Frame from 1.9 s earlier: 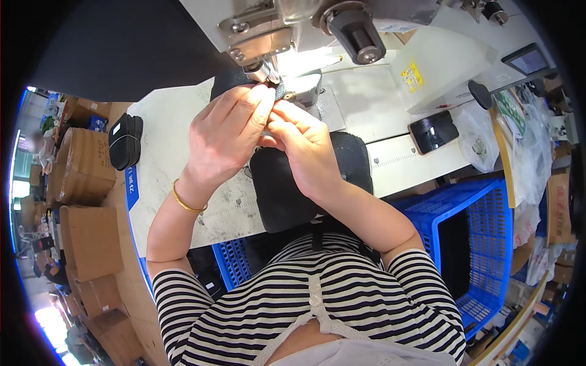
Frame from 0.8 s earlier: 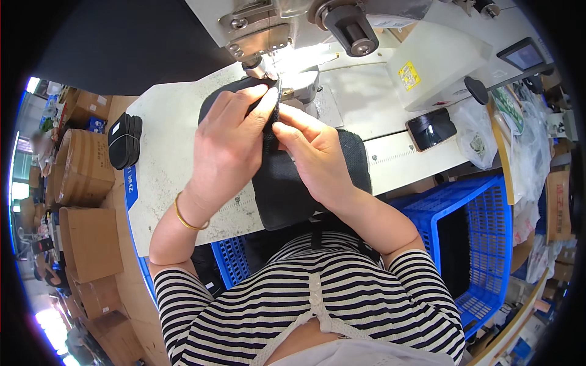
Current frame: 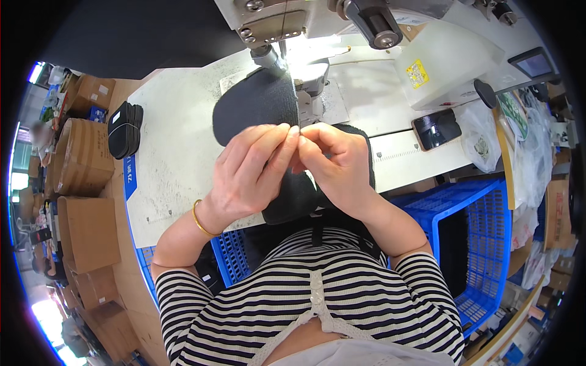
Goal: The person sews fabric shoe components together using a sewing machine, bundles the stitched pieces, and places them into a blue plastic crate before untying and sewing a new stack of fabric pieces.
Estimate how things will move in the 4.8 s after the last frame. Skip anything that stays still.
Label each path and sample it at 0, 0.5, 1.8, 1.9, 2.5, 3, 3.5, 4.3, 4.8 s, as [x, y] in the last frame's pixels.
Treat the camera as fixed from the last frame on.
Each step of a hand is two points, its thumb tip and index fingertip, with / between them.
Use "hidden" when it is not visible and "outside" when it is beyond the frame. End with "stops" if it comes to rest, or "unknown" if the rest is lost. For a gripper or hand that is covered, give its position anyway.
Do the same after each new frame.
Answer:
black fabric shoe piece: [255, 108] [233, 89] [254, 79] [252, 80] [250, 104] [250, 100] [241, 79] [248, 67] hidden
black fabric shoe piece: [291, 197] [291, 197] [291, 197] [291, 197] [291, 197] [291, 197] [291, 197] [291, 197] [292, 179]
left hand: [277, 155]/[289, 132] [271, 123]/[280, 100] [240, 94]/[249, 69] [230, 94]/[239, 68] [218, 131]/[237, 96] [268, 141]/[281, 114] [276, 112]/[281, 90] [228, 39]/[233, 42] [282, 173]/[260, 148]
right hand: [298, 141]/[292, 148] [302, 103]/[291, 114] [292, 115]/[282, 124] [283, 115]/[275, 121] [265, 111]/[266, 125] [287, 119]/[277, 130] [288, 107]/[272, 105] [340, 163]/[365, 137] [343, 158]/[362, 144]

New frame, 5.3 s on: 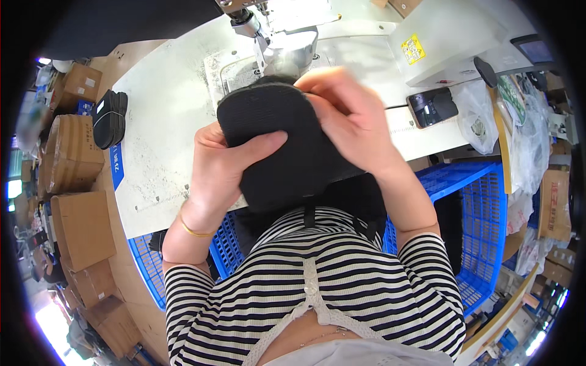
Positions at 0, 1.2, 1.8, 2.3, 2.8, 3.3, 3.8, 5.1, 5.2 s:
black fabric shoe piece: [279, 142] [229, 61] [247, 52] [241, 35] [229, 26] [220, 24] [241, 38] [221, 49] [220, 46]
left hand: [267, 134]/[266, 111] [222, 31]/[222, 19] [252, 80]/[241, 53] [244, 99]/[257, 72] [248, 84]/[258, 54] [253, 70]/[259, 47] [245, 87]/[261, 61] [251, 103]/[266, 78] [250, 100]/[265, 74]
right hand: [315, 98]/[313, 87] [289, 75]/[279, 90] [280, 79]/[269, 85] [276, 95]/[252, 84] [265, 85]/[246, 64] [264, 87]/[252, 55] [266, 94]/[253, 68] [287, 85]/[279, 104] [286, 82]/[279, 101]

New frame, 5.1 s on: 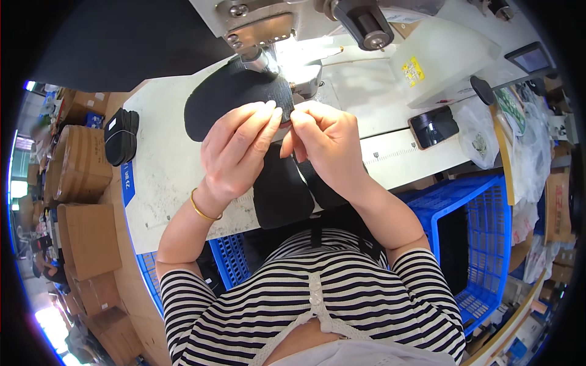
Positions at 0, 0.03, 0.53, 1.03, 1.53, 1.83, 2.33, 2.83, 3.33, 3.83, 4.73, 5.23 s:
black fabric shoe piece: [236, 96] [235, 93] [205, 88] [250, 80] [253, 82] [248, 89] [244, 97] [247, 93] [252, 91] hidden hidden hidden
black fabric shoe piece: [282, 189] [282, 189] [282, 189] [282, 189] [282, 189] [282, 189] [282, 189] [282, 189] [282, 189] [282, 189] [276, 170] [253, 148]
left hand: [261, 133]/[274, 111] [260, 130]/[273, 107] [256, 97]/[263, 79] [235, 94]/[239, 68] [244, 97]/[250, 67] [235, 112]/[259, 90] [250, 134]/[261, 107] [273, 142]/[282, 110] [274, 121]/[278, 98] [245, 55]/[247, 49] [285, 151]/[282, 127] [234, 133]/[227, 120]
right hand: [293, 117]/[287, 135] [293, 115]/[286, 133] [291, 113]/[278, 120] [288, 115]/[277, 122] [280, 109]/[269, 108] [264, 114]/[263, 123] [273, 120]/[268, 129] [288, 122]/[275, 118] [292, 111]/[280, 108] [335, 167]/[354, 137] [326, 149]/[309, 147] [316, 169]/[313, 159]

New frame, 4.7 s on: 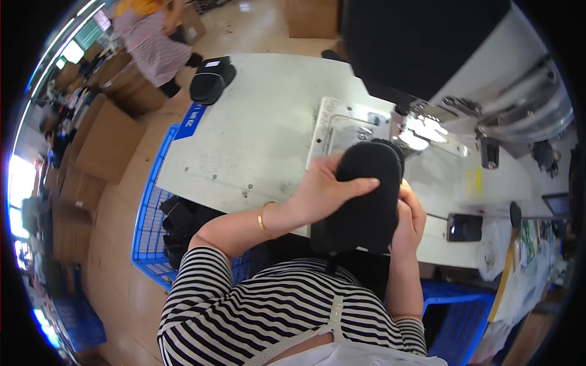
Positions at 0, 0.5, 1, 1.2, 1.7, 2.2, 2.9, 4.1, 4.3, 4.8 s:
black fabric shoe piece: [364, 195] [366, 171] [366, 163] [374, 147] [379, 138] [400, 140] [395, 128] [404, 128] [397, 139] [391, 139]
left hand: [371, 185]/[376, 166] [340, 148]/[339, 134] [342, 139]/[339, 119] [360, 113]/[355, 94] [372, 94]/[364, 84] [370, 156]/[379, 135] [360, 156]/[383, 143] [380, 135]/[388, 130] [375, 136]/[386, 131] [366, 148]/[381, 136]
right hand: [393, 200]/[384, 192] [379, 210]/[382, 202] [379, 203]/[378, 194] [384, 178]/[382, 173] [393, 159]/[388, 154] [387, 160]/[384, 149] [368, 170]/[365, 141] [375, 166]/[377, 134] [372, 167]/[373, 141] [363, 169]/[370, 157]

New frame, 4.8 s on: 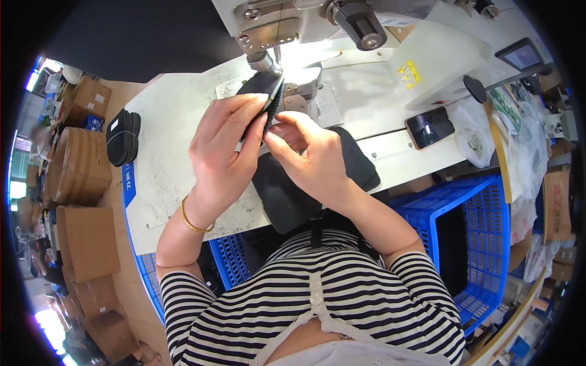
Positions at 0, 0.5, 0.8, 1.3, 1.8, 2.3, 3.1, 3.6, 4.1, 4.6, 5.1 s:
black fabric shoe piece: [256, 96] [260, 100] [249, 106] [257, 112] [257, 111] [245, 97] [217, 88] [257, 81] [253, 93] [256, 80] [250, 100]
left hand: [256, 117]/[260, 97] [257, 123]/[267, 107] [259, 137]/[269, 108] [270, 146]/[281, 132] [275, 151]/[285, 140] [272, 128]/[278, 108] [263, 98]/[268, 78] [239, 95]/[249, 74] [246, 103]/[241, 66] [245, 99]/[246, 66] [228, 112]/[240, 92]
right hand: [274, 136]/[278, 119] [269, 130]/[268, 132] [276, 128]/[257, 131] [296, 143]/[288, 153] [293, 145]/[295, 159] [293, 117]/[287, 136] [286, 112]/[277, 124] [285, 117]/[278, 128] [277, 117]/[270, 115] stops

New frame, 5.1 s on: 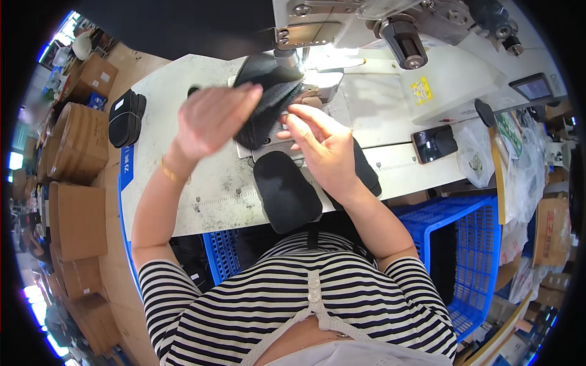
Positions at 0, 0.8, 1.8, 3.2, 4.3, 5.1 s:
black fabric shoe piece: [287, 191] [287, 191] [287, 191] [299, 163] [266, 121] [275, 97]
left hand: [241, 106]/[257, 87] [278, 149]/[298, 120] [247, 109]/[251, 80] [295, 144]/[288, 125] [249, 90]/[242, 80] [259, 61]/[243, 40]
right hand: [292, 121]/[285, 115] [298, 136]/[288, 135] [317, 120]/[312, 119] [327, 153]/[321, 144] [315, 148]/[311, 145] [304, 110]/[304, 110]

